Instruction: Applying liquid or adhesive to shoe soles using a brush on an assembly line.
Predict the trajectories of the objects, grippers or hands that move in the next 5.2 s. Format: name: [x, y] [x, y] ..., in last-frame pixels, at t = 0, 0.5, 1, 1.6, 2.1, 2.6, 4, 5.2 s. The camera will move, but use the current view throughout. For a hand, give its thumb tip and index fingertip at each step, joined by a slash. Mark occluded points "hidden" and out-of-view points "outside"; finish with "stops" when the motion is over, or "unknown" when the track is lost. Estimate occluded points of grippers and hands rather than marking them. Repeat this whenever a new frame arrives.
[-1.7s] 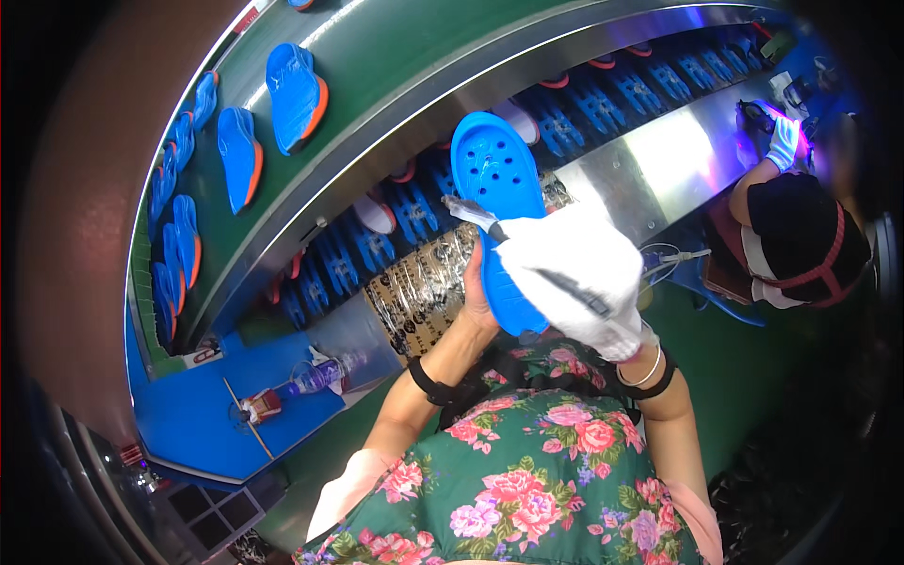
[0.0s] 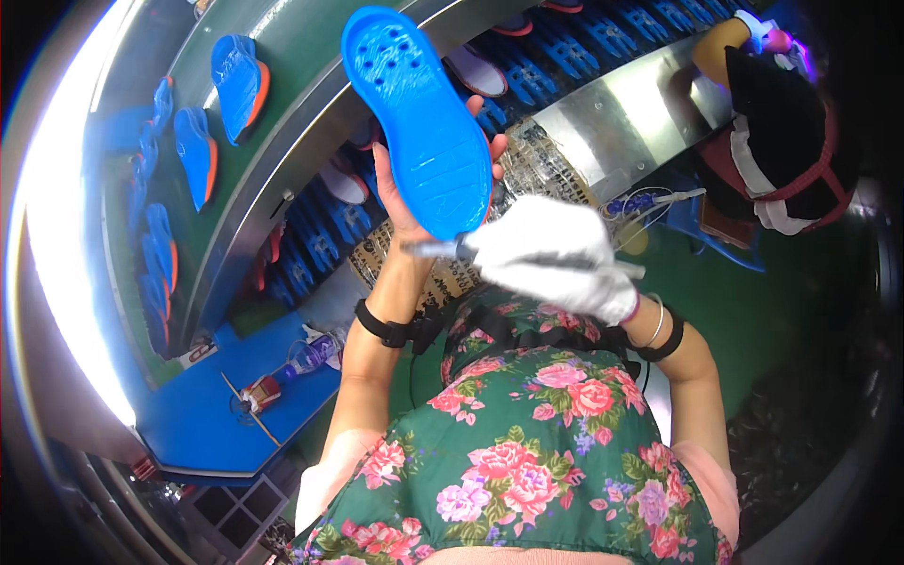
glue brush with black handle: [473, 251] [495, 221] [510, 239] [504, 233] [585, 89] [589, 173] [631, 166] [578, 161]
blue shoe sole: [421, 127] [476, 120] [519, 128] [519, 119] [513, 145] [298, 51] [298, 16] [298, 16]
left hand: [361, 142]/[463, 97] [398, 136]/[506, 109] [437, 132]/[525, 133] [436, 129]/[527, 124] [453, 147]/[534, 141] [235, 72]/[323, 2] outside [452, 171]/[533, 140]
right hand: [493, 261]/[487, 245] [512, 252]/[504, 240] [525, 275]/[506, 265] [517, 264]/[510, 248] [584, 132]/[578, 115] [594, 185]/[593, 166] [624, 171]/[621, 158] [597, 190]/[600, 173]

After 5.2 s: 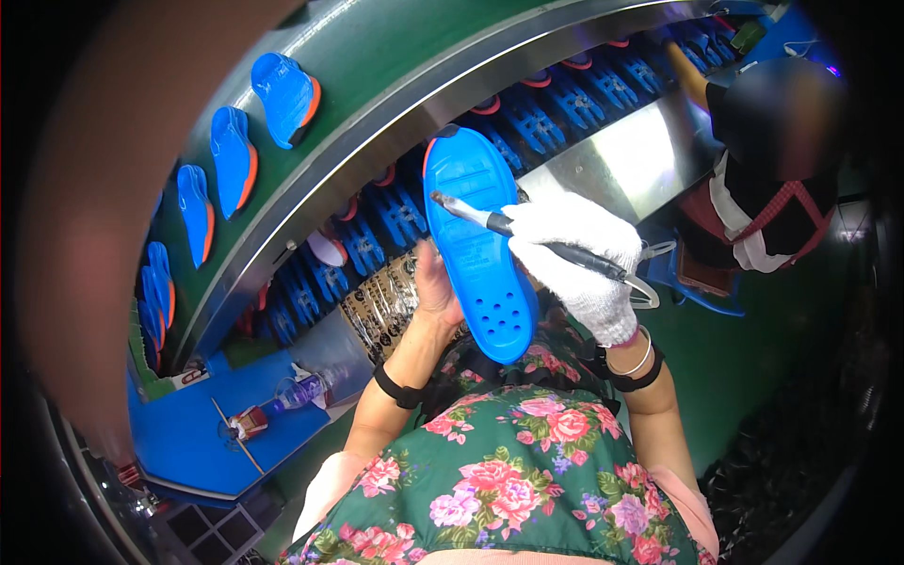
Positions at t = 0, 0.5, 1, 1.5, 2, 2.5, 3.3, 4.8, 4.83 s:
glue brush with black handle: [508, 227] [491, 165] [475, 205] [503, 215] [487, 243] [489, 263] [495, 274] [554, 222] [553, 217]
blue shoe sole: [477, 243] [483, 226] [471, 211] [463, 221] [449, 205] [428, 198] [470, 197] [509, 219] [509, 219]
left hand: [415, 239]/[488, 212] [419, 213]/[481, 188] [404, 202]/[465, 180] [389, 206]/[450, 183] [378, 193]/[474, 183] [361, 196]/[458, 180] [399, 153]/[500, 170] [447, 234]/[521, 217] [448, 233]/[522, 216]
right hand: [527, 251]/[527, 237] [505, 217]/[492, 183] [496, 235]/[476, 205] [511, 242]/[509, 223] [499, 272]/[492, 253] [505, 275]/[499, 262] [506, 310]/[492, 296] [564, 248]/[566, 229] [566, 245]/[567, 225]

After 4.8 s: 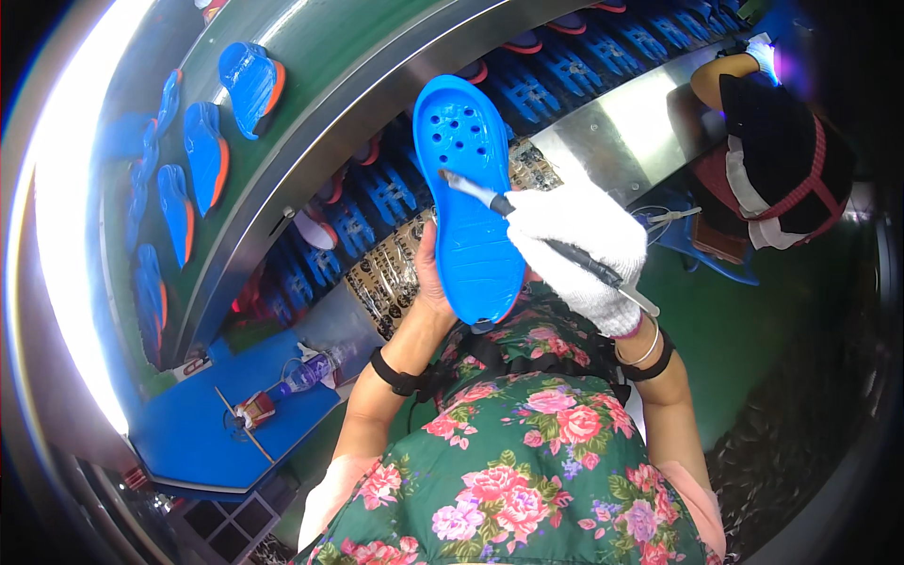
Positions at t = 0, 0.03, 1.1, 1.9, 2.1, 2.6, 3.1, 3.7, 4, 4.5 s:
glue brush with black handle: [511, 210] [510, 205] [480, 193] [483, 274] [499, 247] [505, 287] [514, 293] [493, 291] [487, 290] [550, 150]
blue shoe sole: [470, 201] [469, 202] [447, 170] [435, 162] [440, 162] [469, 159] [499, 161] [510, 156] [481, 145] [496, 173]
left hand: [402, 224]/[485, 196] [403, 223]/[485, 196] [411, 190]/[482, 157] [389, 180]/[481, 144] [387, 172]/[475, 141] [400, 174]/[500, 148] [422, 167]/[529, 158] [431, 168]/[524, 154] [419, 145]/[509, 139] [442, 171]/[524, 170]
right hand: [525, 239]/[525, 220] [528, 235]/[527, 214] [492, 230]/[481, 206] [498, 289]/[489, 274] [506, 283]/[498, 270] [521, 299]/[517, 286] [530, 307]/[523, 294] [516, 313]/[506, 301] [511, 286]/[503, 270] [552, 192]/[537, 176]

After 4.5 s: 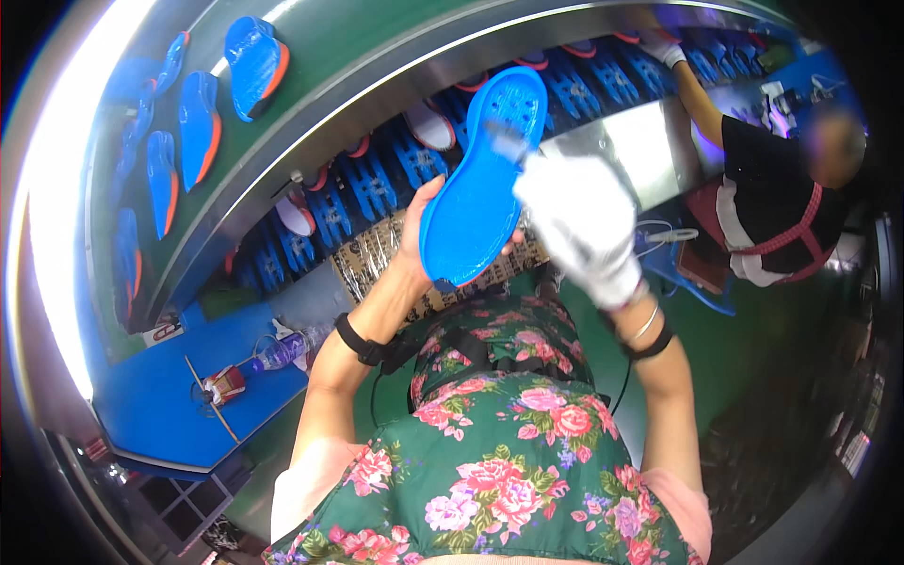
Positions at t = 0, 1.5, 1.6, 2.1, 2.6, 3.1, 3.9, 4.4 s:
glue brush with black handle: [540, 167] [571, 209] [576, 208] [605, 211] [633, 183] [590, 143] [545, 191] [558, 184]
blue shoe sole: [483, 181] outside stops
blue shoe sole: hidden hidden hidden outside [485, 152] [533, 187] [513, 183] [493, 185]
left hand: [431, 171]/[513, 180] outside outside outside [481, 157]/[484, 135] [453, 150]/[531, 131] [445, 163]/[511, 147] [423, 154]/[488, 136]
right hand: [536, 208]/[522, 192] [577, 214]/[574, 202] [580, 214]/[577, 202] [606, 216]/[602, 204] [642, 198]/[646, 179] [605, 174]/[608, 154] [586, 197]/[585, 164] [565, 224]/[568, 202]

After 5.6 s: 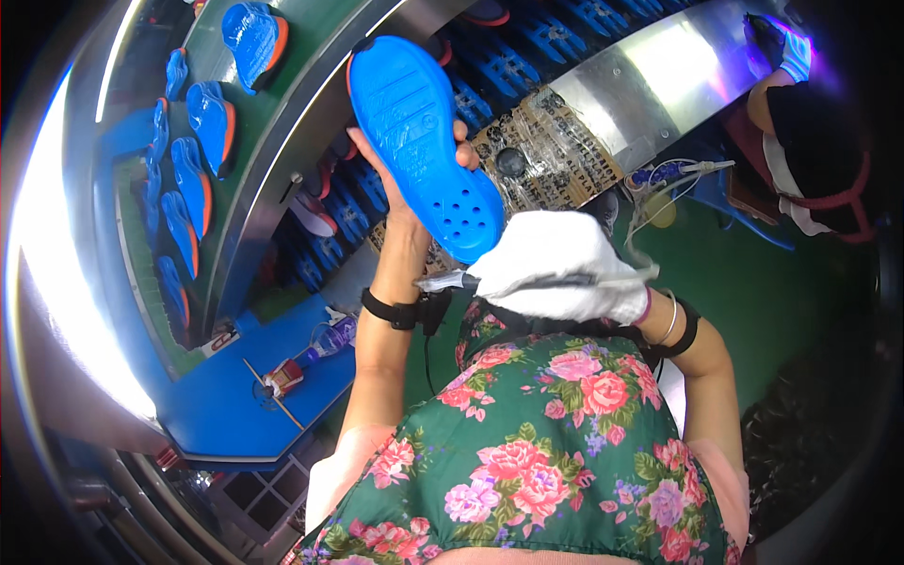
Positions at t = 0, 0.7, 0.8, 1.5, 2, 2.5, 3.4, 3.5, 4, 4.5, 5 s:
glue brush with black handle: [480, 282] [510, 261] [536, 184] [547, 199] [549, 112] [542, 125] [507, 224] [525, 176] [517, 242] [525, 262] [532, 248]
blue shoe sole: [421, 148] [474, 158] [477, 164] [502, 160] [515, 160] [508, 151] [453, 110] [457, 115] [459, 99] [494, 106] [534, 114]
left hand: [342, 136]/[442, 98] [402, 107]/[508, 121] [423, 126]/[499, 123] [424, 172]/[498, 142] [442, 185]/[524, 155] [461, 179]/[517, 149] [398, 137]/[498, 88] [395, 134]/[494, 86] [386, 125]/[502, 87] [422, 121]/[527, 102] [441, 126]/[540, 114]
right hand: [502, 282]/[489, 271] [525, 273]/[513, 263] [548, 206]/[542, 185] [561, 224]/[558, 209] [575, 178]/[558, 140] [554, 183]/[544, 152] [531, 235]/[519, 217] [536, 219]/[527, 198] [532, 272]/[518, 261] [548, 277]/[537, 260] [555, 274]/[541, 261]

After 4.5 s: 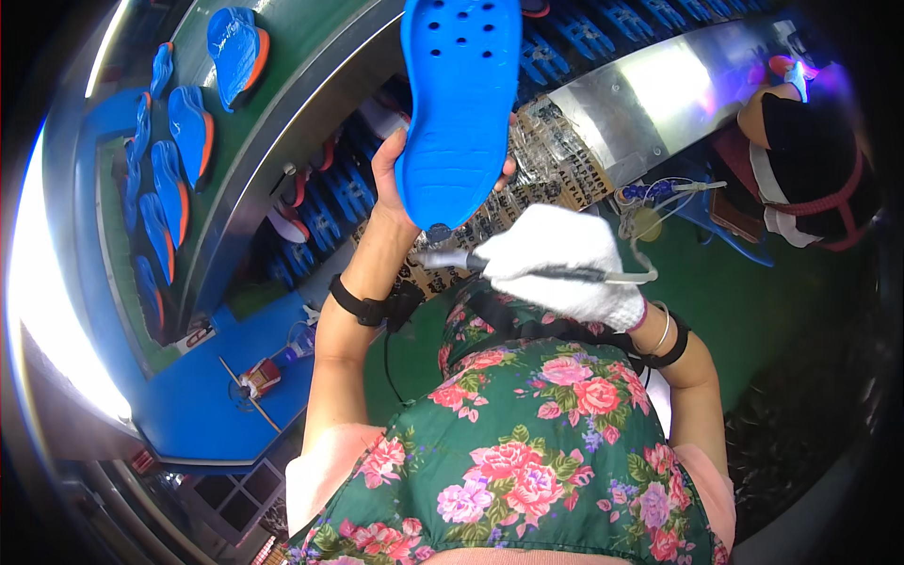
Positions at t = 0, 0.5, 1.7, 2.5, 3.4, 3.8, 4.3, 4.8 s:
glue brush with black handle: [483, 264] [491, 250] [513, 247] [563, 167] [637, 146] [663, 137] [674, 130] [668, 132]
blue shoe sole: [459, 110] [497, 119] [468, 114] hidden hidden hidden hidden [258, 6]
left hand: [387, 125]/[493, 106] [405, 131]/[504, 119] [414, 127]/[488, 112] [266, 32]/outside outside unknown
right hand: [506, 279]/[494, 263] [513, 276]/[498, 264] [535, 265]/[526, 249] [567, 175]/[562, 158] [635, 153]/[630, 142] [659, 144]/[657, 131] [675, 135]/[671, 123] [678, 139]/[669, 121]

